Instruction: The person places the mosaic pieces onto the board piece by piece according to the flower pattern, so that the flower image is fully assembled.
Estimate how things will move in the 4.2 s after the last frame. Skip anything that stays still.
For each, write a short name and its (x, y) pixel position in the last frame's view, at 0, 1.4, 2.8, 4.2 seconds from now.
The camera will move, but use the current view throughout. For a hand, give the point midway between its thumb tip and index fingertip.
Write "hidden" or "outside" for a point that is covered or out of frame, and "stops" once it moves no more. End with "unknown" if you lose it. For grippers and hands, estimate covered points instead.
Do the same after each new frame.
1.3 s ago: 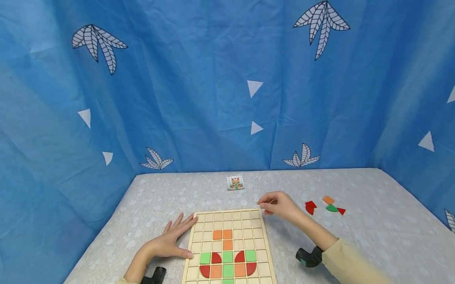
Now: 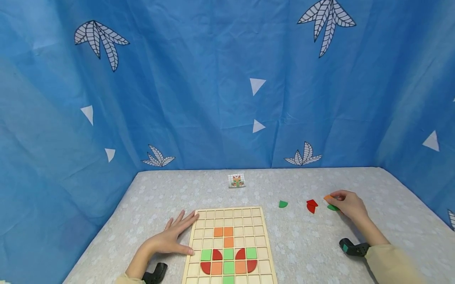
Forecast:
orange square tile: (328, 198) (293, 195) (239, 229) (239, 232)
right hand: (333, 201) (297, 193) (240, 229) (242, 225)

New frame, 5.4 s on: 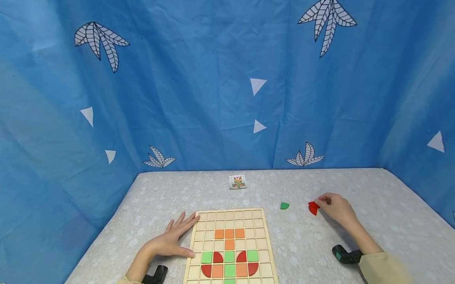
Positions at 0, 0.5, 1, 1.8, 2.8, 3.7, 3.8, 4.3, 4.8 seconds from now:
red quarter-circle tile: (313, 210) (313, 210) (313, 210) (313, 210) (297, 205) (262, 210) (259, 209) (239, 211) (227, 216)
red quarter-circle tile: (314, 204) (308, 203) (303, 204) stops
right hand: (320, 204) (317, 208) (312, 211) (313, 216) (297, 207) (260, 208) (257, 207) (237, 211) (225, 217)

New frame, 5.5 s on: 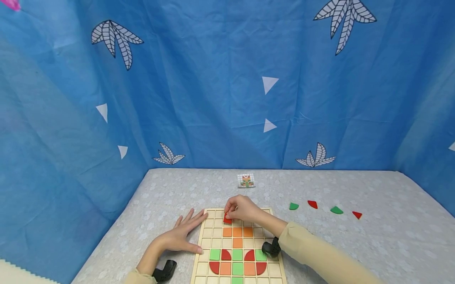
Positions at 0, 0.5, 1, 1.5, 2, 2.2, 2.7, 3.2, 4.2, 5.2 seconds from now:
red quarter-circle tile: (313, 204) (313, 204) (313, 204) (313, 204) (313, 204) (313, 204) (313, 204) (312, 202) (306, 200) (254, 210)
right hand: (225, 219) (225, 221) (225, 223) (233, 210) (282, 194) (297, 192) (315, 200) (313, 205) (305, 197) (255, 209)

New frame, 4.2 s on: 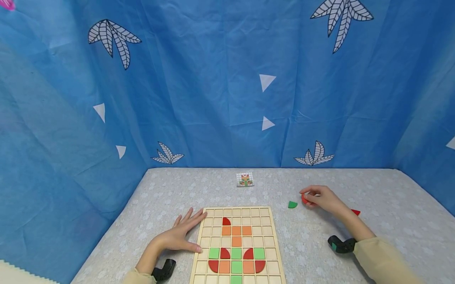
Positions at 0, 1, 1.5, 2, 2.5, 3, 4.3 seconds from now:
red quarter-circle tile: (305, 200) (253, 209) (247, 216) (246, 219) stops
right hand: (304, 197) (254, 209) (247, 215) (247, 218) (246, 219) (247, 221) (292, 199)

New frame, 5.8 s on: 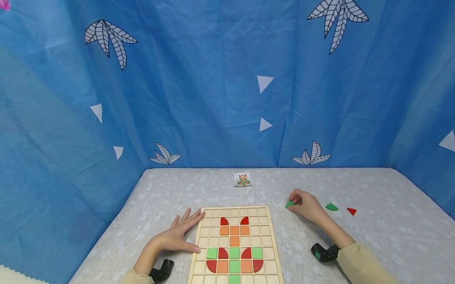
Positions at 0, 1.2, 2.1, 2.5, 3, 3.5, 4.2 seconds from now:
green quarter-circle tile: (289, 204) (262, 226) (244, 240) stops
right hand: (290, 207) (262, 224) (245, 240) (245, 240) (245, 241) (252, 227) unknown

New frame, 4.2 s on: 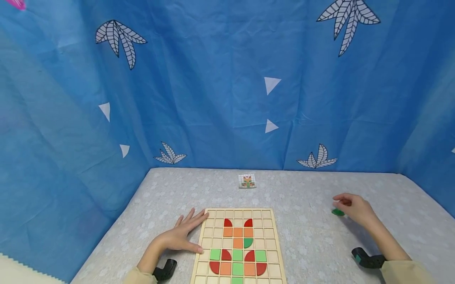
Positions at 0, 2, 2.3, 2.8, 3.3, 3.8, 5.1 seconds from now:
green quarter-circle tile: (338, 212) (289, 205) (263, 214) (238, 228) (229, 237) (227, 240) (228, 242)

